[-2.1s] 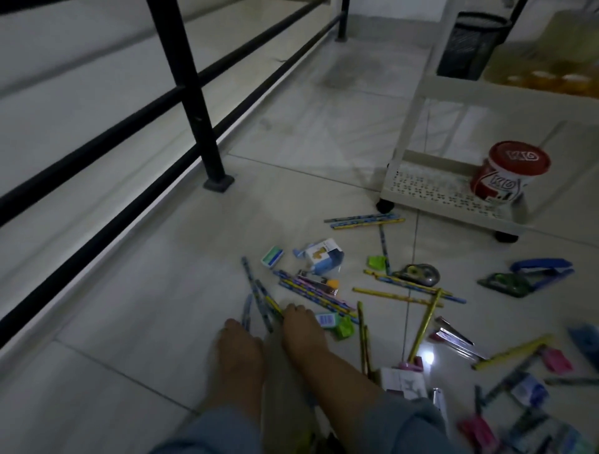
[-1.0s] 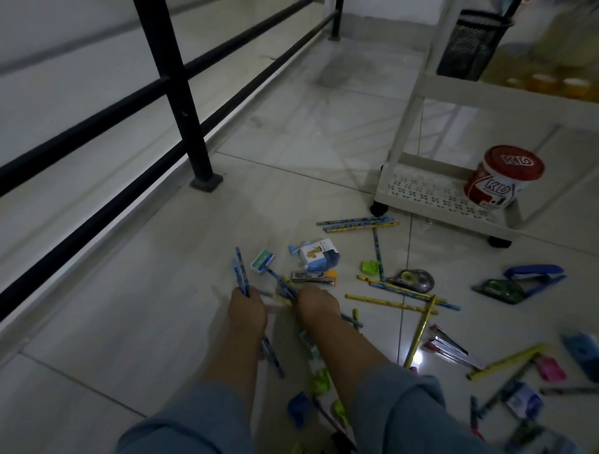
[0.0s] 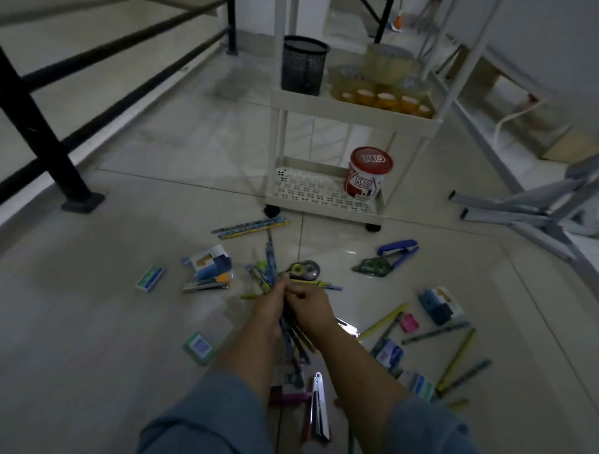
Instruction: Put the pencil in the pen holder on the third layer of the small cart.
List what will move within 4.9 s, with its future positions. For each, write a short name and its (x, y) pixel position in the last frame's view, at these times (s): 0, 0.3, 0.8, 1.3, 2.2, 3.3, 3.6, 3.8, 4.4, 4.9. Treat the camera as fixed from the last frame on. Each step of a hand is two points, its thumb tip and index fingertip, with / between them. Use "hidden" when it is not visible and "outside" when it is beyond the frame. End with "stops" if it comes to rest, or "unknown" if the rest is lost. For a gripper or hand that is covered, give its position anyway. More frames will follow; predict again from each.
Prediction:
first bunch of blue and yellow pencils: (281, 304) (262, 282) (281, 262) (307, 267) (324, 166) (315, 47) stops
second bunch of blue and yellow pencils: (304, 284) (304, 284) (304, 284) (304, 284) (304, 284) (304, 284) (304, 284) (269, 246) (275, 250) (289, 293)
left hand: (290, 272)/(300, 289) (264, 257)/(265, 270) (291, 238)/(296, 264) (336, 280)/(322, 279) (315, 193)/(300, 184) (289, 124)/(280, 97) (251, 225)/(249, 202) (248, 230)/(252, 216) (262, 244)/(260, 244) (276, 300)/(276, 292)
right hand: (287, 299)/(275, 304) (327, 269)/(314, 266) (333, 262)/(308, 270) (371, 189)/(367, 189) (317, 141)/(305, 145) (327, 122)/(322, 127) (275, 239)/(276, 241) (276, 244)/(276, 239) (295, 263)/(302, 267) (310, 289)/(311, 282)

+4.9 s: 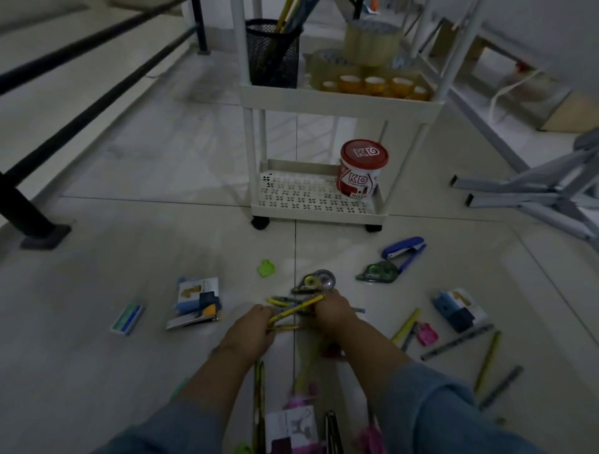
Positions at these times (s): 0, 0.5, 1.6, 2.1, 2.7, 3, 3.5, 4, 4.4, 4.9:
second bunch of blue and yellow pencils: (290, 309) (259, 323) (286, 348) (248, 336) (264, 348) (228, 362) (197, 327) (256, 309) (281, 231) hidden
left hand: (274, 326)/(274, 316) (247, 325)/(238, 324) (269, 357)/(256, 353) (245, 315)/(242, 323) (265, 299)/(281, 303) (255, 291)/(256, 302) (237, 260)/(231, 266) (300, 278)/(292, 275) (326, 267)/(317, 263) outside
right hand: (311, 308)/(312, 299) (343, 290)/(348, 285) (396, 337)/(402, 336) (378, 319)/(379, 316) (277, 305)/(276, 314) (255, 320)/(252, 312) (288, 278)/(269, 282) (316, 191)/(306, 186) (297, 194)/(276, 212) outside

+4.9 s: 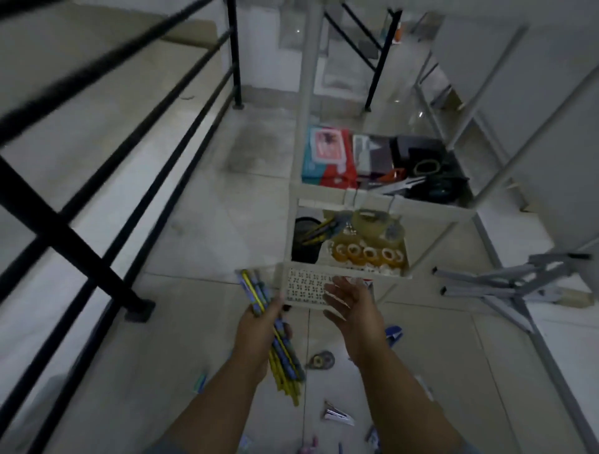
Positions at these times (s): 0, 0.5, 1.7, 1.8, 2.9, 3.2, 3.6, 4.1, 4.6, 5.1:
second bunch of blue and yellow pencils: (273, 335) (255, 270) (279, 205) (283, 203) (303, 207) (311, 213) (318, 216) stops
left hand: (284, 292)/(280, 309) (254, 249)/(256, 249) (275, 192)/(276, 190) (281, 189)/(283, 188) (317, 199)/(312, 202) (327, 215)/(325, 212) (331, 221)/(328, 212) (331, 195)/(339, 187) (310, 191)/(316, 181) (265, 243)/(268, 237)
right hand: (356, 281)/(330, 280) (352, 273)/(346, 269) (327, 269)/(334, 253) (328, 268)/(334, 257) (329, 267)/(331, 258) (326, 270)/(332, 258) (324, 270)/(331, 258) (324, 270)/(331, 257) (322, 274)/(332, 251) (308, 321)/(328, 297)

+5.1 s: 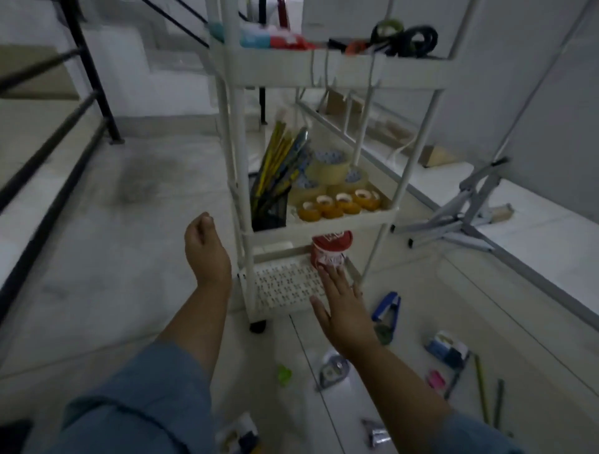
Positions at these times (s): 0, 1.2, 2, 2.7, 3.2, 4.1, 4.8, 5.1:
third bunch of blue and yellow pencils: (481, 391) outside outside (506, 416) (500, 422) (505, 426) (489, 416) (489, 412)
left hand: (205, 219)/(207, 214) (446, 449)/(434, 428) outside (394, 389)/(401, 405) (379, 393)/(380, 391) (387, 398)/(391, 397) (379, 391)/(393, 398) (377, 387)/(387, 388)
right hand: (310, 296)/(319, 263) (487, 450)/outside (513, 450)/(510, 450) (445, 375)/(465, 386) (452, 382)/(463, 399) (461, 401)/(469, 407) (451, 388)/(458, 395) (440, 377)/(438, 388)

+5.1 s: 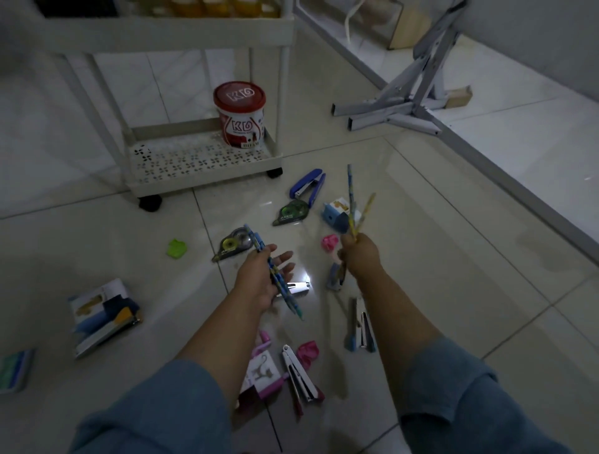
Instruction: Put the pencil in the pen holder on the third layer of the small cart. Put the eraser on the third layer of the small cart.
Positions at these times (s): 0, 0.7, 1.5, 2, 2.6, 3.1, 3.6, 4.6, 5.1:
third bunch of blue and yellow pencils: (351, 234) (256, 264) (259, 279) (230, 266) (219, 211) outside outside outside hidden
left hand: (270, 249)/(280, 248) (248, 215)/(261, 236) (275, 254)/(285, 262) (232, 214)/(227, 233) (249, 210)/(223, 217) outside outside (117, 67)/(85, 46) (261, 302)/(250, 278)
right hand: (342, 237)/(338, 248) (249, 269)/(244, 295) (264, 224)/(262, 239) (293, 198)/(274, 206) (219, 150)/(223, 167) outside outside (180, 30)/(182, 19) (344, 283)/(337, 277)

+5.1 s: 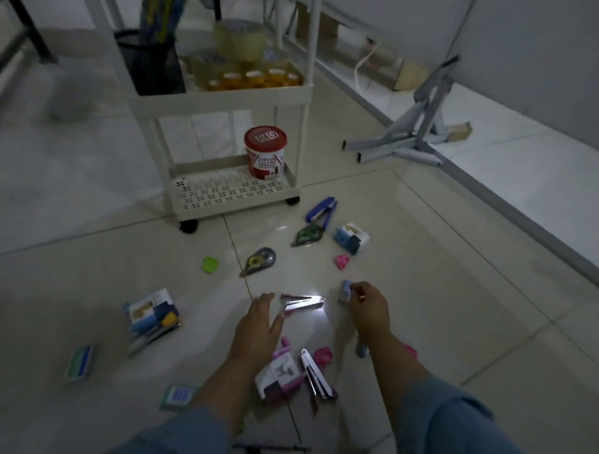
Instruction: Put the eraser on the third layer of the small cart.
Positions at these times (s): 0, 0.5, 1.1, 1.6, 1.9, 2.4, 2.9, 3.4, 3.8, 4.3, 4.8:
blue and white eraser: (345, 291) (351, 289) (345, 284) (310, 257) (298, 259) (282, 253) (275, 248) (249, 108) (199, 81) (197, 93) hidden
green and blue striped eraser: hidden (382, 311) (377, 304) (319, 249) (303, 254) (288, 249) (278, 245) (250, 103) (199, 77) (197, 91) hidden
left hand: (284, 310)/(274, 290) (350, 291)/(346, 266) (341, 289)/(343, 288) (308, 247)/(322, 253) (300, 253)/(310, 256) (285, 249)/(292, 254) (278, 246)/(280, 244) (198, 97)/(173, 75) (187, 124)/(169, 97) (188, 132)/(171, 107) (187, 128)/(170, 94)
right hand: (355, 296)/(349, 291) (377, 313)/(384, 304) (373, 306)/(383, 301) (324, 246)/(319, 234) (305, 248)/(302, 237) (283, 265)/(283, 229) (284, 238)/(277, 227) (257, 107)/(257, 99) (204, 74)/(205, 66) (205, 87)/(222, 80) (209, 74)/(217, 79)

